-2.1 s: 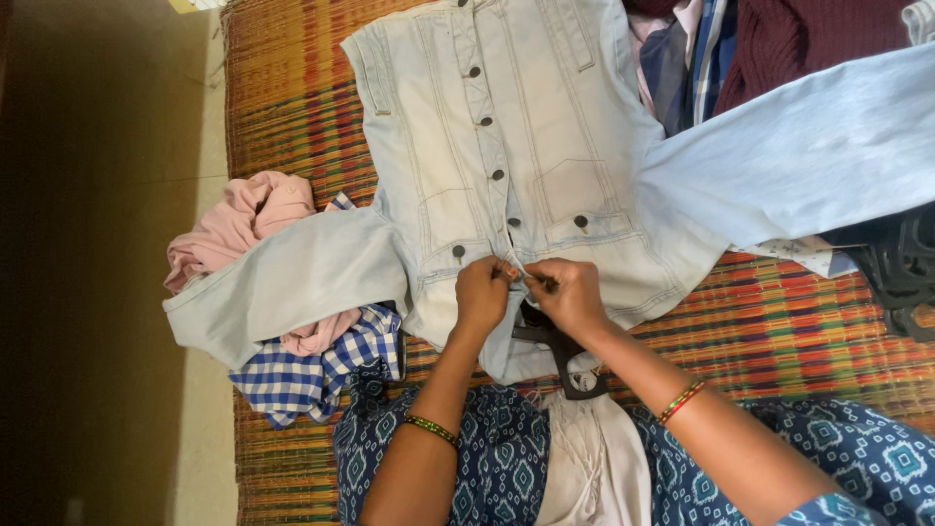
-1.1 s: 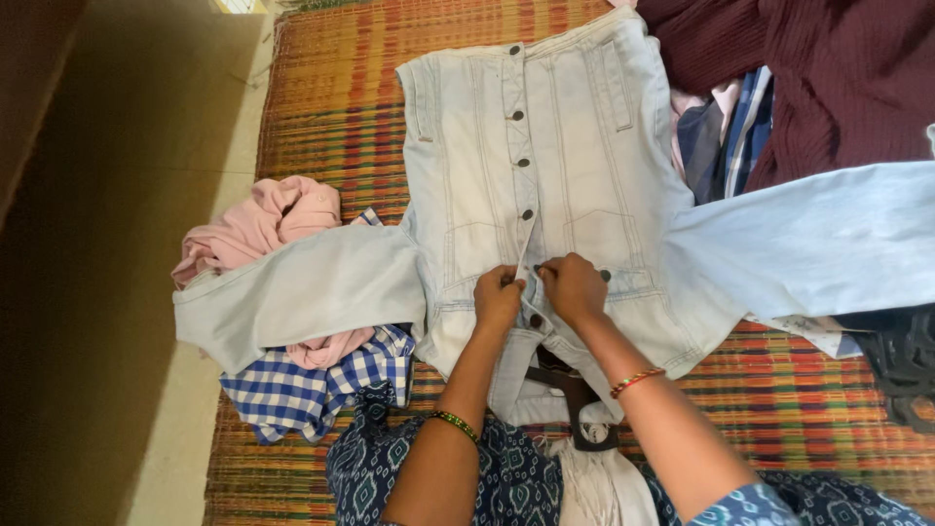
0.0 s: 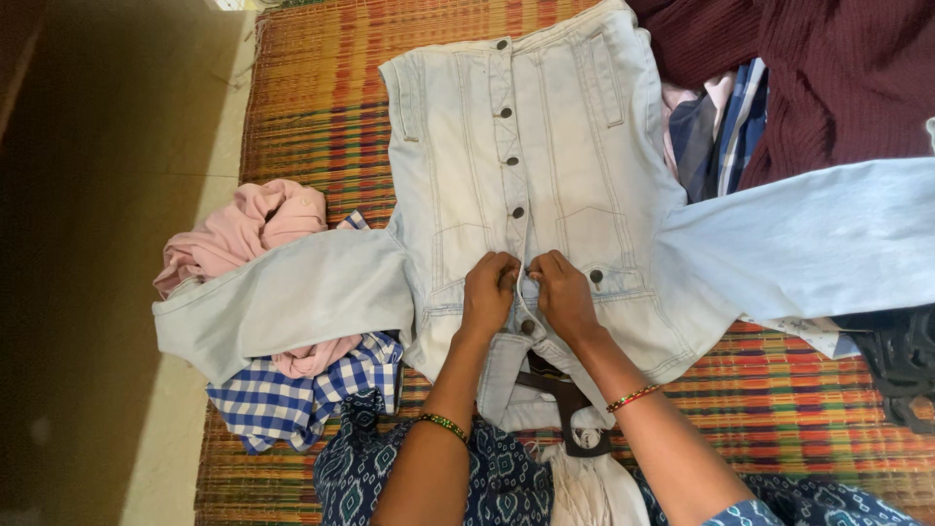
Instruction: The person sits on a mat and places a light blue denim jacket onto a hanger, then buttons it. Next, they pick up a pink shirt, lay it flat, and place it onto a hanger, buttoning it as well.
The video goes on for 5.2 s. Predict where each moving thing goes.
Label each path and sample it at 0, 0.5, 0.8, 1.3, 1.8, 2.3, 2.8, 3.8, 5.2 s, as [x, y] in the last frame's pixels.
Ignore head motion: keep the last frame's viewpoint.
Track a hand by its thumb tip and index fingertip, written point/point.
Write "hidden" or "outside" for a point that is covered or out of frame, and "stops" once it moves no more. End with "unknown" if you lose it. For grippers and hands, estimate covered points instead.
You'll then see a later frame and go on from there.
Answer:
light blue denim jacket: [529, 212] [525, 211] [525, 213] [525, 214] [523, 213] [523, 216] [524, 215] [520, 241] [514, 217]
black plastic hanger: [562, 392] [562, 392] [562, 392] [562, 392] [562, 392] [562, 392] [562, 392] [562, 385] [549, 261]
left hand: [513, 272]/[514, 268] [522, 274]/[518, 265] [521, 273]/[519, 263] [510, 272]/[510, 264] [503, 275]/[503, 267] [505, 270]/[504, 264] [513, 265]/[506, 255] [499, 325]/[478, 303] [431, 325]/[427, 307]
right hand: [535, 272]/[536, 271] [540, 269]/[534, 268] [533, 267]/[529, 268] [531, 271]/[535, 265] [530, 275]/[532, 268] [533, 278]/[534, 268] [539, 273]/[539, 262] [605, 449]/[577, 408] [736, 287]/[705, 261]

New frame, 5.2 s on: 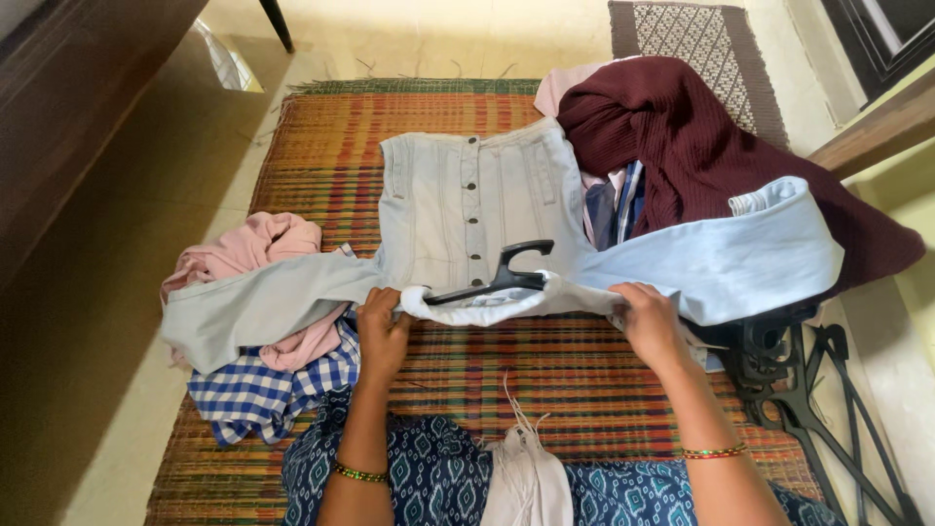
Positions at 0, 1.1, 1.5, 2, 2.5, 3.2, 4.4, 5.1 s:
light blue denim jacket: [482, 241] [493, 258] [495, 261] [495, 260] [516, 262] [518, 263] [538, 251] [586, 238]
black plastic hanger: [504, 278] [563, 291] [608, 292] [624, 277] [674, 261] [681, 264] [703, 262] [764, 257]
left hand: [412, 314]/[412, 298] [488, 353]/[482, 340] [493, 371]/[494, 346] [394, 309]/[395, 299] [459, 317]/[445, 303] [457, 311]/[477, 303] [452, 274]/[500, 270] [502, 252]/[534, 251]
right hand: [630, 307]/[610, 287] [581, 290]/[571, 279] [579, 298]/[581, 287] [592, 284]/[597, 268] [644, 264]/[654, 239] [650, 268]/[664, 240] [668, 272]/[680, 241] [726, 271]/[741, 235]

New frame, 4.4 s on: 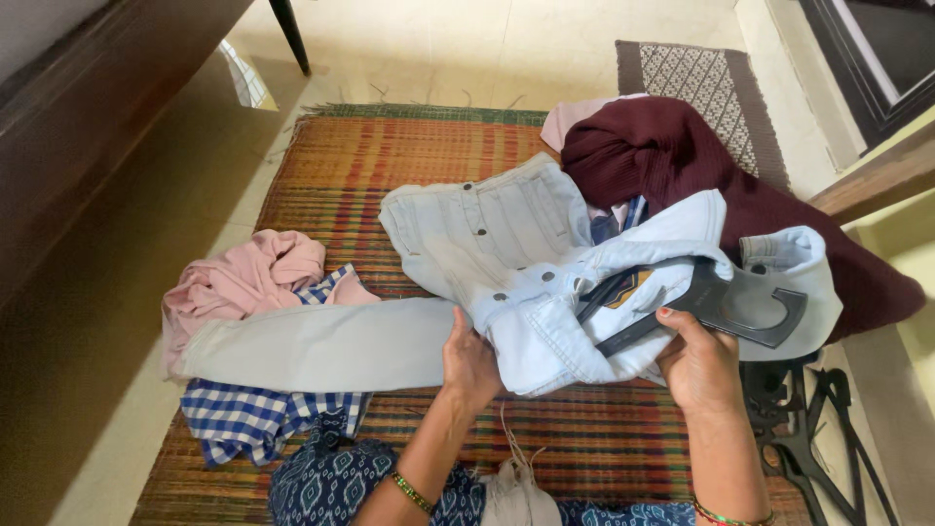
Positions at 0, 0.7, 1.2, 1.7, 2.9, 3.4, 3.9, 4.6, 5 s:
light blue denim jacket: [541, 285] [572, 274] [586, 269] [613, 236] [680, 245] [686, 239] [673, 225] stops
black plastic hanger: [701, 302] [763, 301] [804, 298] [846, 265] [819, 340] [862, 323] [807, 332] stops
left hand: [456, 304]/[502, 302] [505, 284]/[537, 284] [528, 248]/[552, 249] [587, 165]/[592, 160] [658, 241]/[642, 224] [763, 277]/[704, 213] [785, 309]/[726, 240] [757, 319]/[712, 252] [722, 311]/[684, 270]
right hand: [667, 311]/[679, 281] [724, 312]/[739, 278] [766, 308]/[783, 277] [798, 268]/[816, 238] [786, 334]/[798, 334] [844, 326]/[848, 339] [813, 325]/[869, 292] [792, 334]/[848, 299] [804, 315]/[865, 285]

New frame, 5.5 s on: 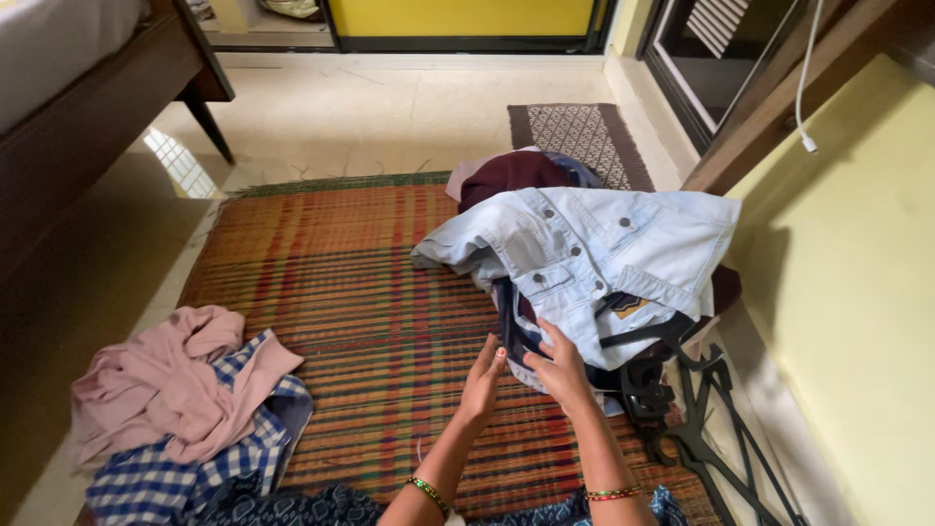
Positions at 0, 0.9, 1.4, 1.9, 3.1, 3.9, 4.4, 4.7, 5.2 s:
pink shirt: [175, 389] [175, 389] [175, 389] [196, 388] [244, 386] [250, 380] [284, 352] [359, 349] [438, 379]
left hand: [502, 348]/[491, 334] [362, 410]/[378, 400] [294, 403]/[267, 390] [214, 412]/[181, 402] [219, 419]/[201, 413] [312, 436]/[287, 418] [314, 457]/[285, 419] [313, 445]/[279, 423] [314, 437]/[276, 420]
right hand: [527, 357]/[538, 318] [414, 442]/[422, 403] [308, 442]/[318, 400] [252, 447]/[259, 419] [354, 374]/[361, 366] [235, 431]/[234, 405] [280, 367]/[280, 348] [361, 366]/[360, 352] [464, 408]/[461, 398]

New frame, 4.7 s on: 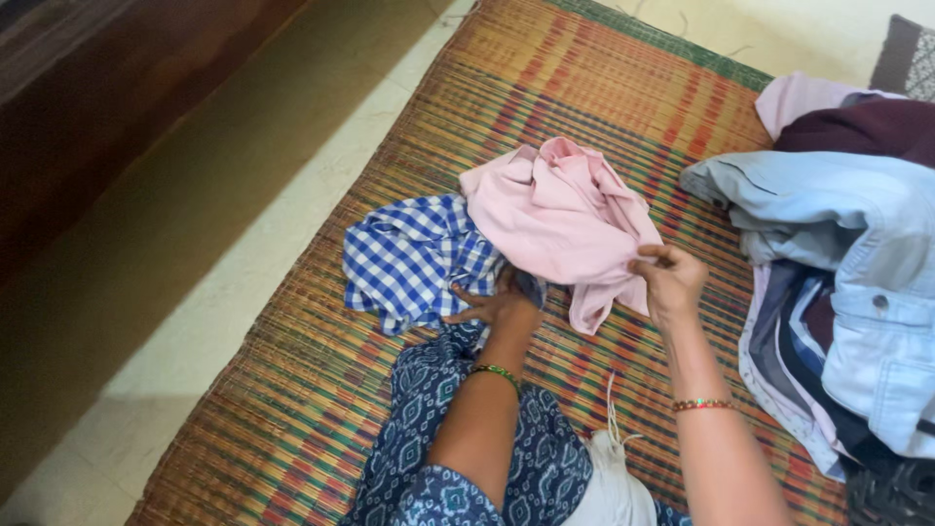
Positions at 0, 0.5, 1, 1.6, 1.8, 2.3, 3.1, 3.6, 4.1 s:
pink shirt: [562, 219] [640, 301] [670, 317] [682, 332] [702, 346] [680, 343] [704, 354] [758, 375] [761, 398]
left hand: [546, 316]/[512, 269] [551, 309]/[513, 266] [644, 306]/[646, 256] [656, 341]/[653, 325] [666, 377]/[663, 366] [625, 291]/[605, 261] [639, 309]/[650, 304] [739, 394]/[759, 348] [718, 360]/[710, 355]
right hand: [632, 266]/[641, 251] [716, 376]/[720, 364] [711, 432]/[721, 386] [748, 396]/[766, 369] [800, 405]/[811, 385] [740, 400]/[745, 383] [791, 404]/[800, 406] [783, 397]/[783, 380] [835, 424]/[851, 427]

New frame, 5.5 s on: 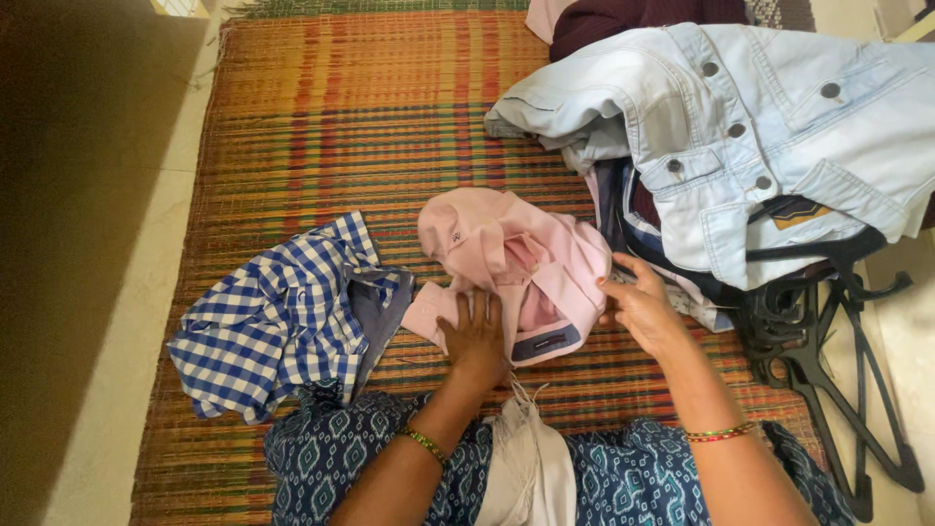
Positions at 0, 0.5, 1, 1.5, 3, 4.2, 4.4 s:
pink shirt: [514, 273] [502, 267] [497, 272] [535, 269] [456, 150] [500, 295] [507, 305]
left hand: [503, 367]/[492, 286] [413, 240]/[419, 237] [423, 245]/[436, 234] [412, 262]/[412, 227] [371, 217]/[380, 200] [449, 241]/[421, 208] [462, 270]/[457, 226]
right hand: [605, 282]/[610, 261] [605, 275]/[616, 215] [556, 296]/[551, 257] [672, 227]/[688, 207] [574, 185]/[575, 185] [546, 305]/[540, 269] [541, 343]/[533, 328]

